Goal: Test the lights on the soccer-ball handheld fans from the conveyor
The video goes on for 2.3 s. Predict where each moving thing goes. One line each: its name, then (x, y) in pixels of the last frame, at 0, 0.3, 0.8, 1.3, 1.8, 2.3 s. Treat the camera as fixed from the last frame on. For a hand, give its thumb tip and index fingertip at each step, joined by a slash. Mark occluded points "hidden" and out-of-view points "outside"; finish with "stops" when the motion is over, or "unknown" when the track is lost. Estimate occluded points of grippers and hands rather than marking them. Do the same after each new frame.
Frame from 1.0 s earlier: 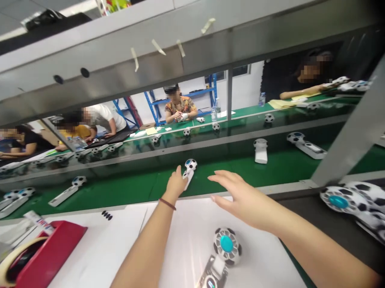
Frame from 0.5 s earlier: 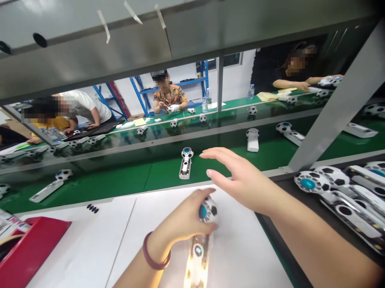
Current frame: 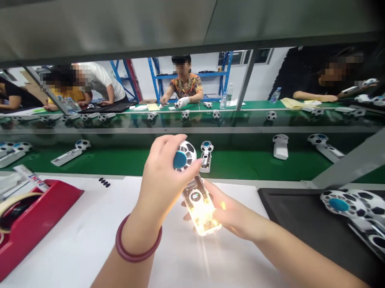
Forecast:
soccer-ball handheld fan: (194, 189) (194, 190) (195, 192) (195, 193) (194, 196) (195, 197)
left hand: (194, 158)/(186, 139) (201, 162)/(194, 142) (201, 163)/(194, 143) stops
right hand: (201, 215)/(189, 180) (200, 213)/(190, 188) (197, 208)/(190, 192) (200, 209)/(191, 194) (200, 215)/(189, 194) (198, 219)/(191, 199)

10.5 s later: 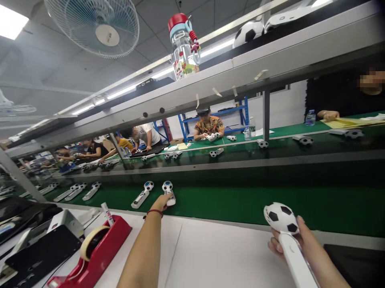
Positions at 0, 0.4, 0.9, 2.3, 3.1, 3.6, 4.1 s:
soccer-ball handheld fan: (290, 245) (281, 257) (276, 236) (257, 234) stops
soccer-ball handheld fan: (169, 194) (203, 206) (223, 232) (232, 234) stops
left hand: (174, 193)/(172, 194) (194, 192)/(209, 201) (222, 221)/(220, 215) (240, 251)/(236, 227) (241, 248)/(235, 230) (241, 249)/(233, 224) (241, 249)/(232, 222)
right hand: (290, 213)/(277, 230) (281, 221)/(268, 225) (274, 236)/(277, 213) (254, 246)/(251, 228) (255, 246)/(253, 230) (257, 250)/(254, 226) (256, 250)/(254, 226)

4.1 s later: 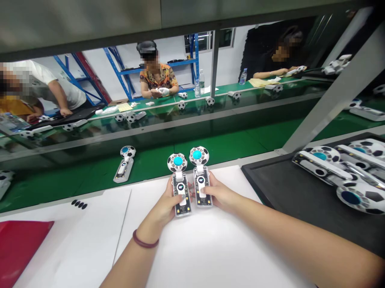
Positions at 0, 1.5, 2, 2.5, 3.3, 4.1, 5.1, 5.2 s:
soccer-ball handheld fan: (201, 176) hidden hidden (248, 131) (296, 107) stops
soccer-ball handheld fan: (180, 184) hidden hidden (97, 161) (161, 136) stops
soccer-ball handheld fan: (125, 164) (125, 164) (125, 164) (125, 164) (185, 153) (227, 173) stops

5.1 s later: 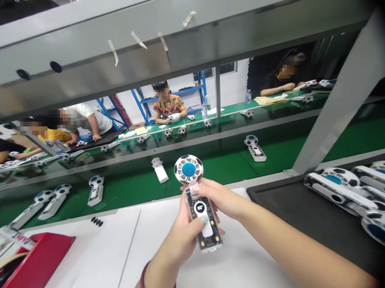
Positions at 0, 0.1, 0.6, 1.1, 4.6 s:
soccer-ball handheld fan: (197, 202) (198, 203) (208, 215) (213, 217) (283, 142)
left hand: (208, 214)/(196, 187) (209, 219)/(198, 189) (218, 242)/(207, 196) (220, 251)/(207, 196) (207, 257)/(215, 258)
right hand: (191, 187)/(186, 191) (191, 187)/(185, 191) (199, 202)/(187, 198) (202, 213)/(189, 205) (238, 144)/(240, 130)

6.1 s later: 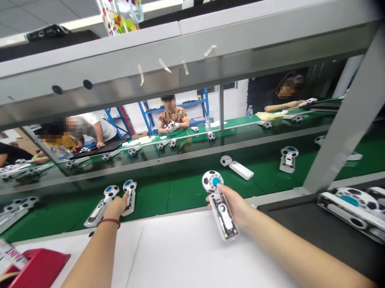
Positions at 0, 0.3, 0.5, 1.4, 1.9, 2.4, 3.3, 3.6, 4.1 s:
soccer-ball handheld fan: (220, 205) (225, 205) (231, 201) (227, 226) (224, 224) (224, 223) (223, 223) (223, 223) (225, 220)
soccer-ball handheld fan: (128, 198) (143, 192) (161, 187) (189, 228) (194, 228) stops
left hand: (132, 191)/(128, 195) (150, 186)/(150, 190) (163, 186)/(168, 188) (191, 223)/(195, 225) (203, 242)/(199, 225) (203, 241)/(199, 225) (202, 238)/(198, 221) (203, 241)/(197, 220) (204, 244)/(195, 218)
right hand: (218, 184)/(212, 195) (220, 182)/(214, 194) (227, 186)/(220, 190) (224, 224)/(223, 215) (230, 240)/(222, 215) (231, 238)/(222, 213) (229, 239)/(221, 212) (229, 239)/(222, 212) (230, 236)/(225, 213)

